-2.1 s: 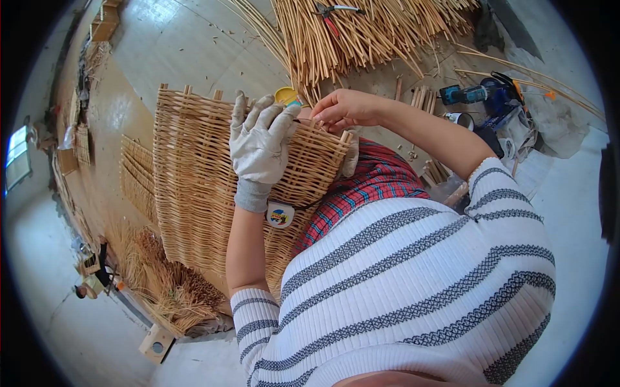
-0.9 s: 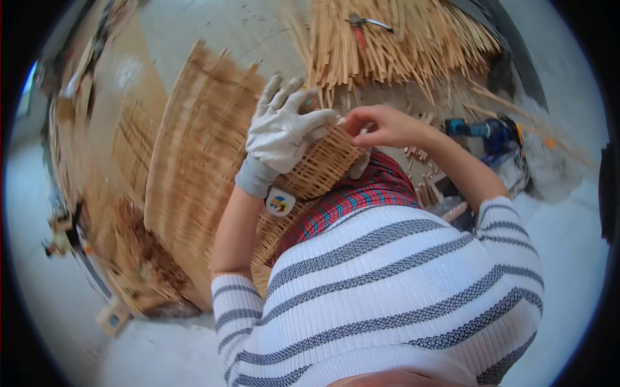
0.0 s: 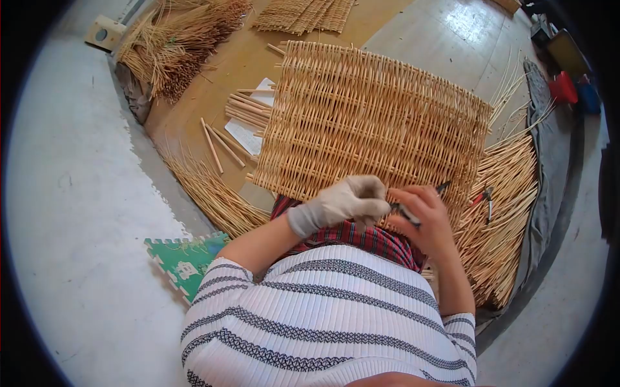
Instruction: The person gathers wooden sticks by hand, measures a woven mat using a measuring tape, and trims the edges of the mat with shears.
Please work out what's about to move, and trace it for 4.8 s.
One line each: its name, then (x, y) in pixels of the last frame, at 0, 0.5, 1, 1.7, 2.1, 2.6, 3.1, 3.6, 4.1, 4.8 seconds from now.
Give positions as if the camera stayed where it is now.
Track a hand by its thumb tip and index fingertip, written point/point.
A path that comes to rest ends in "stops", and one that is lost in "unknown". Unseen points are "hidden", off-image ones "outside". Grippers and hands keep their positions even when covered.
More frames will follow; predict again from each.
blue and white tape measure: (402, 211) (493, 202) (484, 200) (489, 222) (469, 239) (453, 238) (476, 244) (419, 200) (406, 198) (406, 195)
left hand: (388, 206)/(382, 204) (269, 115)/(267, 115) (269, 114)/(267, 116) (256, 129)/(254, 134) (255, 169)/(259, 158) (247, 163)/(253, 157) (241, 151)/(248, 141) (259, 136)/(288, 140) (273, 77)/(285, 80) (273, 94)/(301, 107)
right hand: (390, 218)/(395, 190) (485, 198)/(488, 198) (482, 199)/(486, 198) (478, 218)/(482, 219) (462, 242)/(465, 239) (455, 245)/(455, 240) (471, 240)/(471, 238) (425, 178)/(420, 182) (415, 173)/(408, 176) (413, 168)/(406, 173)

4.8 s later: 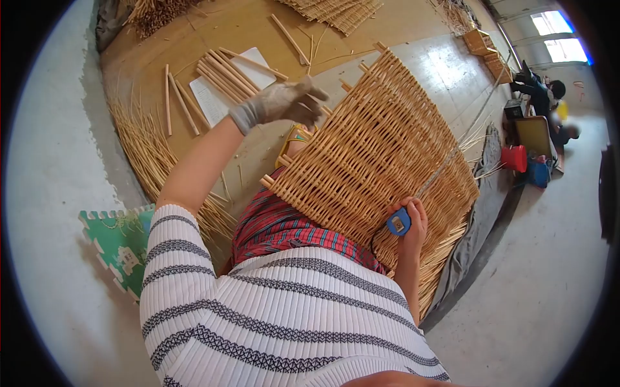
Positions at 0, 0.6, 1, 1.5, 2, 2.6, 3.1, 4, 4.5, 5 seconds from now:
left hand: (309, 79)/(323, 103) (338, 103)/(329, 106) (339, 99)/(334, 100) (368, 71)/(349, 77) (329, 85)/(330, 96) (301, 154)/(287, 148) (272, 150)/(262, 165) (293, 162)/(287, 177) (291, 159)/(277, 178) (289, 161)/(278, 182)

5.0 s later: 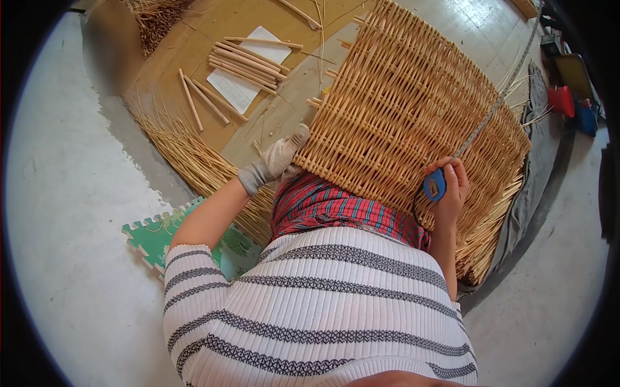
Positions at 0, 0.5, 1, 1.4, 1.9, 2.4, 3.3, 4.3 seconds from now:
woven wicker mat: (409, 114) (408, 110) (405, 111) (409, 111) (409, 116) (409, 116) (413, 112) (397, 105)
blue and white tape measure: (435, 186) (436, 187) (442, 180) (451, 180) (463, 171) (460, 169) (455, 168) (525, 217)
left hand: (303, 134)/(304, 156) (311, 103)/(320, 106) (310, 109)/(315, 108) (331, 51)/(343, 61) (345, 39)/(357, 53) (344, 33)/(363, 53) (347, 51)/(358, 47) (278, 50)/(289, 49)

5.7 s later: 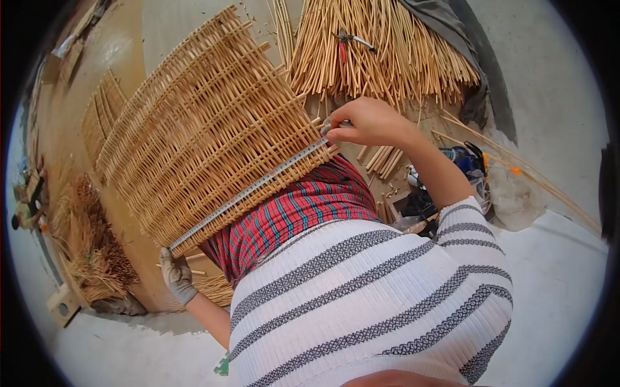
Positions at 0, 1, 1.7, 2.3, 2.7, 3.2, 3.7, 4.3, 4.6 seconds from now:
woven wicker mat: (213, 135) (201, 141) (176, 147) (177, 139) (178, 145) (182, 155) (189, 160) (184, 166) (182, 162)
blue and white tape measure: (341, 127) (361, 128) (366, 174) (366, 174) (366, 174) hidden hidden hidden hidden
red-handled shears: (348, 43) (348, 43) (348, 43) (348, 43) (348, 43) (348, 46) (342, 98) (322, 133) (321, 134)
loose white work glove: (325, 128) (325, 128) (341, 120) (378, 156) stops
left hand: (162, 250)/(162, 241) (263, 200)/(255, 168) (258, 159)/(250, 132) (260, 156)/(253, 134) (257, 155)/(247, 135) (253, 173)/(243, 148) (240, 184)/(242, 154) (238, 105)/(236, 86) (251, 103)/(252, 87)
right hand: (332, 139)/(339, 132) (349, 113)/(347, 118) (317, 141)/(321, 132) (391, 172)/(388, 171) (366, 91)/(368, 88) (343, 60)/(363, 42) (340, 114)/(340, 110) (316, 152)/(318, 132) (316, 152)/(315, 128)

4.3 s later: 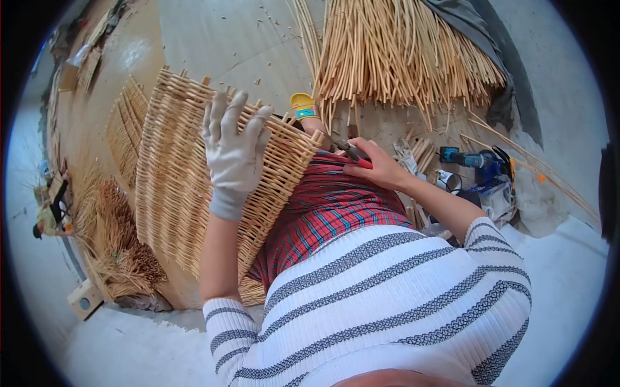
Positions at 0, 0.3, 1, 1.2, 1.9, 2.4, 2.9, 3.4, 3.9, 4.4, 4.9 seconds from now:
woven wicker mat: (213, 179) (216, 172) (217, 171) (217, 167) (211, 154) (204, 157) (199, 159) (198, 159) (195, 163) (194, 168) (192, 168)
red-handled shears: (351, 152) (350, 153) (355, 133) (341, 134) (307, 121) (291, 98) (268, 101) (242, 92) (228, 78) (213, 66) (194, 76)
left hand: (265, 131)/(261, 112) (278, 127)/(278, 111) (277, 121)/(274, 105) (272, 118)/(270, 97) (256, 117)/(249, 101) (289, 146)/(289, 127) (313, 156)/(328, 144) (315, 154)/(324, 146) (321, 151)/(323, 148) (317, 154)/(328, 141) (318, 153)/(324, 138)
right hand: (345, 172)/(346, 149) (345, 172)/(343, 145) (348, 147)/(357, 138) (338, 153)/(339, 132) (305, 137)/(304, 120) (291, 116)/(300, 106) (271, 115)/(271, 98) (246, 111)/(242, 89) (231, 94)/(236, 81) (212, 84)/(229, 74) (192, 86)/(201, 75)

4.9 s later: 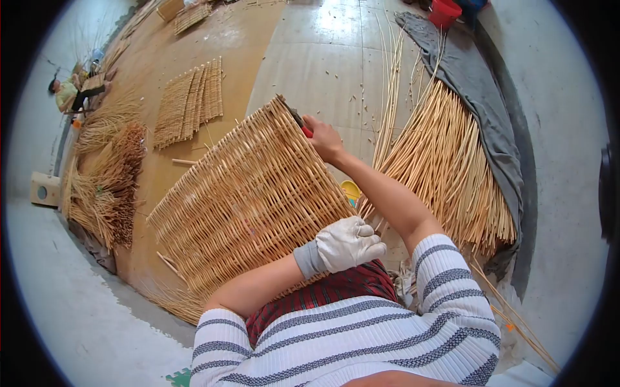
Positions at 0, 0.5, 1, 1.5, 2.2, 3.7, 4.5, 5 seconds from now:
woven wicker mat: (257, 203) (252, 206) (284, 207) (287, 212) (287, 215) (199, 202) (273, 213) (272, 213)
red-handled shears: (301, 124) (352, 173) (360, 231) (358, 231) (372, 219) (345, 135) (358, 229) (354, 229)
left hand: (368, 256)/(378, 248) (365, 230)/(364, 208) (354, 214)/(355, 194) (354, 214)/(357, 199) (355, 212)/(355, 199) (235, 275)/(215, 267) (346, 216)/(349, 194) (342, 216)/(346, 197)
right hand: (293, 130)/(302, 123) (343, 186)/(345, 189) (352, 238)/(365, 227) (348, 242)/(362, 225) (360, 230)/(371, 217) (332, 152)/(351, 143) (347, 238)/(362, 225) (343, 240)/(356, 224)

